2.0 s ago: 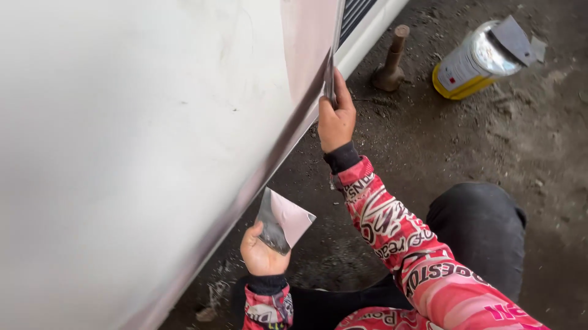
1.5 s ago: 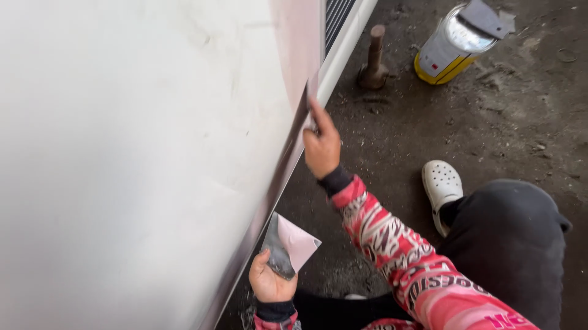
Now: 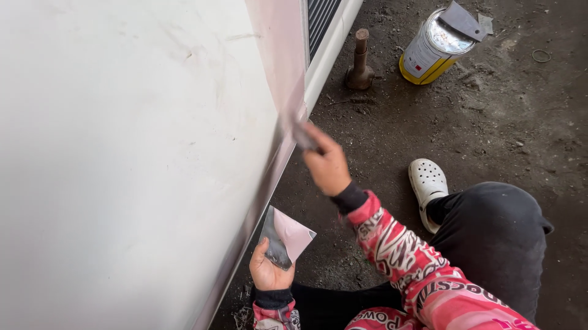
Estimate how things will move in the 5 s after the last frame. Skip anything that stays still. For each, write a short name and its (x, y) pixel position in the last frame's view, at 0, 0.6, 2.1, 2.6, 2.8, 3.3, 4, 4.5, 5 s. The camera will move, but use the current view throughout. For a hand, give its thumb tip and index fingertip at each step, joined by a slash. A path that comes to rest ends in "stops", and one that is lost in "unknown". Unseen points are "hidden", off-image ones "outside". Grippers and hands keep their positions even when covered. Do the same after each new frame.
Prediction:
metal spreader with a mound of pink filler: (286, 237) (288, 237) (289, 200) (281, 215) (284, 218) (284, 220) (280, 220) (282, 217) (281, 211)
thin metal putty spreader: (302, 135) (309, 64) (333, 190) (331, 106) (303, 52) (287, 35) (291, 44) (279, 2) (245, 62)
left hand: (265, 240)/(273, 222) (267, 240)/(276, 222) (264, 207)/(267, 182) (242, 226)/(249, 197) (249, 226)/(257, 198) (251, 224)/(260, 198) (247, 223)/(255, 198) (251, 219)/(261, 197) (250, 215)/(257, 193)
right hand: (308, 152)/(302, 123) (310, 90)/(312, 51) (343, 226)/(322, 210) (335, 127)/(331, 86) (307, 77)/(306, 34) (287, 63)/(286, 20) (292, 66)/(290, 18) (283, 30)/outside (256, 95)/(244, 39)

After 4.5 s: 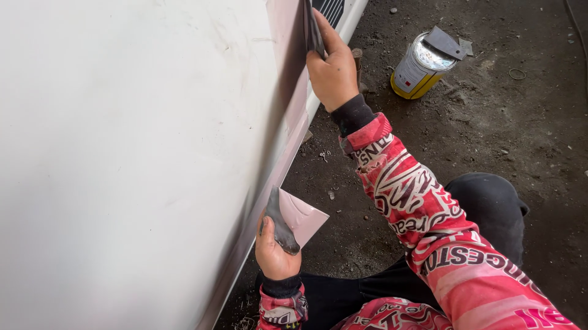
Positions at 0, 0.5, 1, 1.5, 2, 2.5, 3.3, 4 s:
metal spreader with a mound of pink filler: (294, 219) (293, 213) (292, 215) (294, 210) (299, 211) (278, 227) (290, 255) (292, 262)
thin metal putty spreader: (312, 29) (282, 70) outside (286, 4) (312, 252) (319, 240) (310, 146) (300, 110)
left hand: (265, 218)/(276, 199) (264, 214)/(272, 195) (263, 216)/(272, 196) (265, 214)/(275, 193) (272, 209)/(282, 192) (249, 239)/(253, 210) (258, 239)/(274, 223) (260, 249)/(279, 232)
right hand: (312, 52)/(314, 9) (287, 99)/(286, 50) (312, 17)/outside (285, 41)/outside (343, 279)/(310, 244) (327, 278)/(307, 258) (312, 163)/(308, 133) (302, 125)/(303, 99)

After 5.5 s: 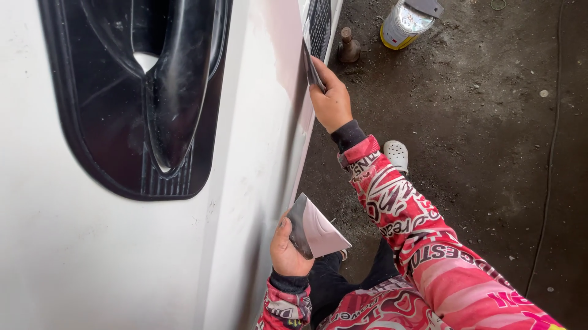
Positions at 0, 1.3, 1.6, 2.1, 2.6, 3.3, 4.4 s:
metal spreader with a mound of pink filler: (314, 229) (277, 220) (257, 258) (278, 260) (282, 256) (281, 258) (283, 254)
thin metal putty spreader: (312, 67) (310, 223) (319, 149) (298, 107) (283, 134) (287, 93) (289, 83)
left hand: (285, 219)/(300, 204) (255, 239)/(262, 209) (218, 279)/(228, 238) (245, 257)/(258, 239) (250, 254)/(262, 237) stops
right hand: (313, 85)/(312, 56) (326, 244)/(296, 251) (327, 164)/(322, 128) (301, 120)/(296, 92) (289, 151)/(284, 121) (291, 111)/(285, 80) (293, 93)/(287, 64)

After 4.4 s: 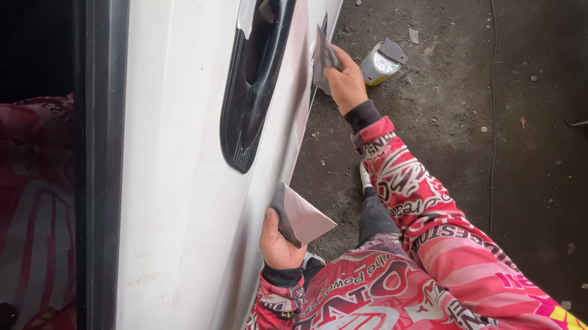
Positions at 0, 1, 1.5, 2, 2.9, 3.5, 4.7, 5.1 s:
metal spreader with a mound of pink filler: (300, 215) (302, 213) (304, 213) (305, 210) (310, 208) (303, 201) (298, 204) (305, 205)
thin metal putty spreader: (323, 60) (318, 86) (318, 34) (297, 97) (322, 57) (313, 117) (301, 56) (319, 210)
left hand: (268, 211)/(279, 197) (272, 209)/(284, 197) (274, 208)/(285, 194) (276, 206)/(288, 193) (282, 202)/(293, 190) (276, 197)/(285, 185) (269, 203)/(277, 188) (280, 209)/(287, 193)
right hand: (326, 70)/(325, 43) (321, 99)/(320, 69) (322, 52)/(318, 18) (304, 114)/(298, 79) (323, 73)/(322, 44) (316, 131)/(311, 103) (313, 80)/(286, 81) (335, 224)/(309, 213)

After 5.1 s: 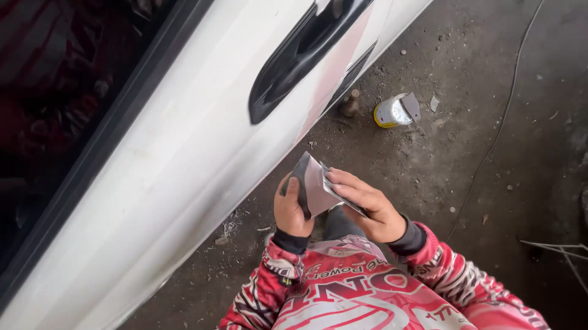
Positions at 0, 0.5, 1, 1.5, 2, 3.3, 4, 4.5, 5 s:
metal spreader with a mound of pink filler: (313, 186) (325, 195) (313, 189) (331, 207) (337, 211) (323, 197) (306, 183) (285, 195) (278, 206)
thin metal putty spreader: (341, 190) (355, 177) (351, 195) (361, 202) (356, 210) (355, 196) (355, 179) (344, 165) (313, 188)
left hand: (290, 180)/(299, 169) (306, 194)/(307, 184) (313, 207)/(310, 193) (307, 203)/(314, 192) (312, 210)/(319, 199) (299, 197)/(307, 185) (280, 192)/(287, 177) (270, 208)/(272, 195) (261, 216)/(261, 205)
right hand: (347, 209)/(335, 188) (357, 208)/(346, 183) (360, 233)/(340, 218) (377, 226)/(359, 208) (377, 230)/(354, 211) (366, 211)/(348, 194) (363, 198)/(350, 179) (357, 167)/(343, 150) (340, 209)/(311, 192)

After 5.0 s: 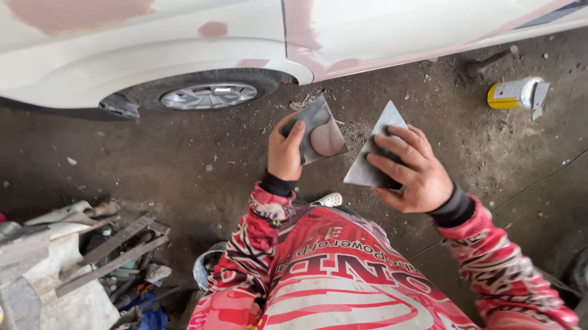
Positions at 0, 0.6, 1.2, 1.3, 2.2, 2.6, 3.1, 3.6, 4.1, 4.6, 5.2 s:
metal spreader with a mound of pink filler: (315, 131) (310, 151) (268, 186) (271, 185) (288, 163) (294, 161) stops
thin metal putty spreader: (379, 149) (343, 156) (337, 122) (316, 128) (292, 44) (293, 43) (298, 55) (291, 41) (291, 38) (296, 36) (297, 46)
left hand: (296, 124)/(300, 115) (302, 135)/(306, 128) (248, 183)/(253, 172) (251, 181)/(255, 170) (272, 160)/(277, 152) (277, 159)/(282, 151) stops
right hand: (377, 186)/(375, 151) (365, 188)/(337, 173) (367, 115)/(333, 96) (336, 148)/(312, 116) (307, 72)/(305, 60) (308, 74)/(305, 60) (316, 78)/(312, 68) (312, 68)/(312, 56) (308, 64)/(307, 54) (310, 73)/(306, 58) (314, 71)/(310, 59)

